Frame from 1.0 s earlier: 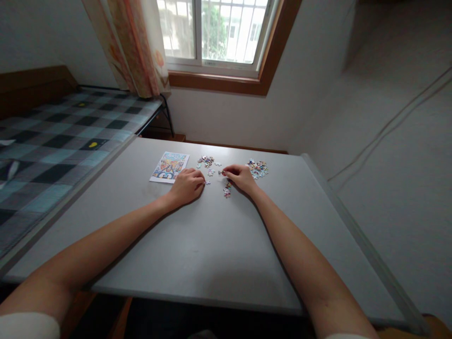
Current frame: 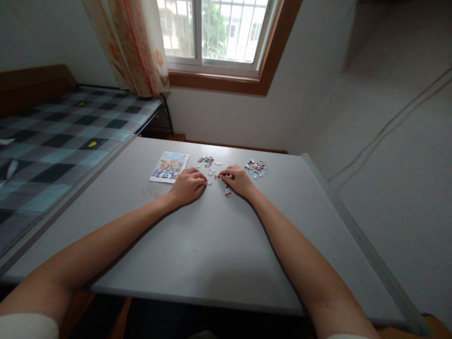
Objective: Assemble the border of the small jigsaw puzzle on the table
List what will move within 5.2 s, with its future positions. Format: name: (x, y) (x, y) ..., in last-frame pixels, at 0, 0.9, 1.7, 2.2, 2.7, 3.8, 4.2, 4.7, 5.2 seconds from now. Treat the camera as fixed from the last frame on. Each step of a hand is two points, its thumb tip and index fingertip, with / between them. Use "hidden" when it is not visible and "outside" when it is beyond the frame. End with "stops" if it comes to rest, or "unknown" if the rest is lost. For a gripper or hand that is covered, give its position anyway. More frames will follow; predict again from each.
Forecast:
left hand: (206, 184)/(207, 188) (203, 187)/(207, 186) (204, 189)/(209, 188) (204, 189)/(208, 188) (203, 189)/(208, 189) (203, 184)/(208, 184) (199, 180)/(202, 175) stops
right hand: (221, 177)/(218, 178) (226, 178)/(217, 181) (217, 182)/(209, 183) (216, 181)/(209, 180) (213, 182)/(209, 170) (239, 170)/(230, 163) (238, 169)/(231, 164) stops

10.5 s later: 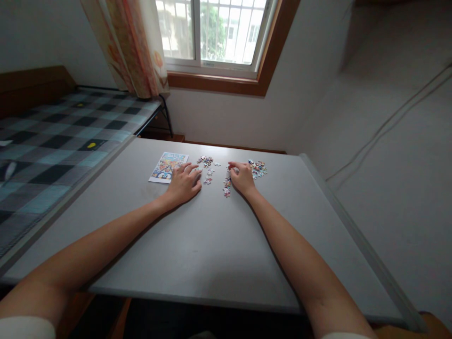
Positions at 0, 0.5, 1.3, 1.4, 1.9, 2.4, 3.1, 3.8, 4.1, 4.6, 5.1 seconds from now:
left hand: (199, 181)/(203, 173) (200, 182)/(203, 173) (199, 181)/(201, 168) (198, 179)/(197, 162) (197, 180)/(196, 163) (198, 180)/(197, 166) (198, 180)/(198, 168) (200, 181)/(203, 176) (197, 178)/(198, 172) (197, 178)/(195, 176) (204, 181)/(204, 182)
right hand: (231, 169)/(226, 164) (215, 178)/(217, 160) (219, 172)/(225, 153) (221, 171)/(225, 153) (222, 172)/(227, 153) (218, 175)/(220, 156) (217, 175)/(219, 158) (233, 160)/(229, 162) (237, 158)/(232, 158) (240, 157)/(235, 157) (219, 170)/(216, 170)

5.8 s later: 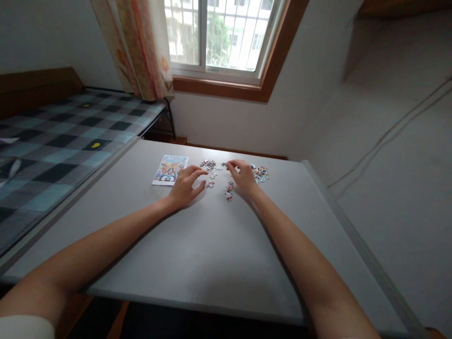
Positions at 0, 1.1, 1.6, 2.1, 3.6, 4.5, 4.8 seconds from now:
left hand: (205, 181)/(208, 175) (203, 182)/(205, 183) stops
right hand: (224, 167)/(221, 170) (226, 173)/(223, 172) (235, 172)/(229, 168) (236, 172)/(230, 174) (231, 175)/(230, 171) (231, 177)/(227, 167) (230, 175)/(226, 167)

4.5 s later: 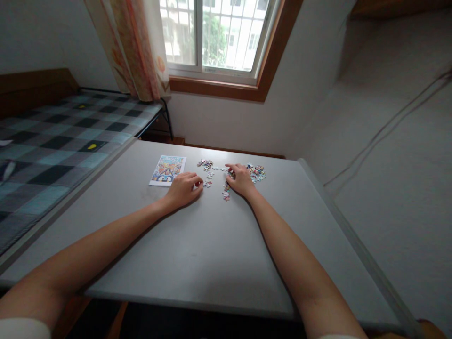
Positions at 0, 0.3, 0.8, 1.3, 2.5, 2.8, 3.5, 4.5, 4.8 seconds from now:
right hand: (229, 176)/(225, 167) (227, 175)/(224, 166) (231, 176)/(219, 174) (233, 174)/(222, 164) (218, 174)/(220, 158) (222, 169)/(223, 160) (214, 164)/(211, 160) stops

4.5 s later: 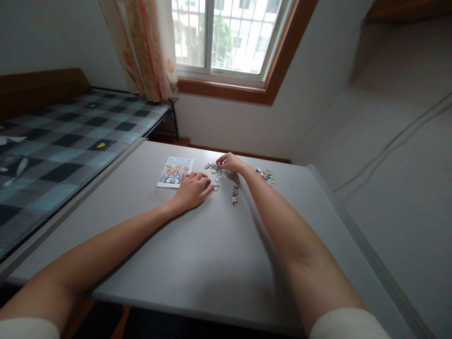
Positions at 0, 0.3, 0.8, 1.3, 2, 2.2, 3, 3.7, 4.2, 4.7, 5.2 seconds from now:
small multicolored jigsaw piece: (218, 166) (218, 166) (220, 165) (224, 166) (222, 193) (221, 198) (221, 199) (221, 199) (220, 196) stops
left hand: (214, 186)/(211, 184) (214, 187)/(211, 184) (214, 187)/(211, 184) (214, 187)/(212, 183) (215, 192)/(217, 190) (212, 190)/(217, 184) (213, 206)/(223, 206) (209, 205)/(223, 205) (210, 189)/(215, 184) (208, 188)/(213, 184) (212, 191)/(218, 181)
right hand: (220, 167)/(215, 164) (220, 167)/(216, 164) (221, 168)/(219, 165) (223, 166)/(226, 166) (223, 190)/(221, 190) (227, 186)/(222, 187) (236, 189)/(230, 187) (233, 191)/(227, 191) (224, 196)/(224, 194) (221, 197)/(222, 196) (220, 197)/(219, 197)

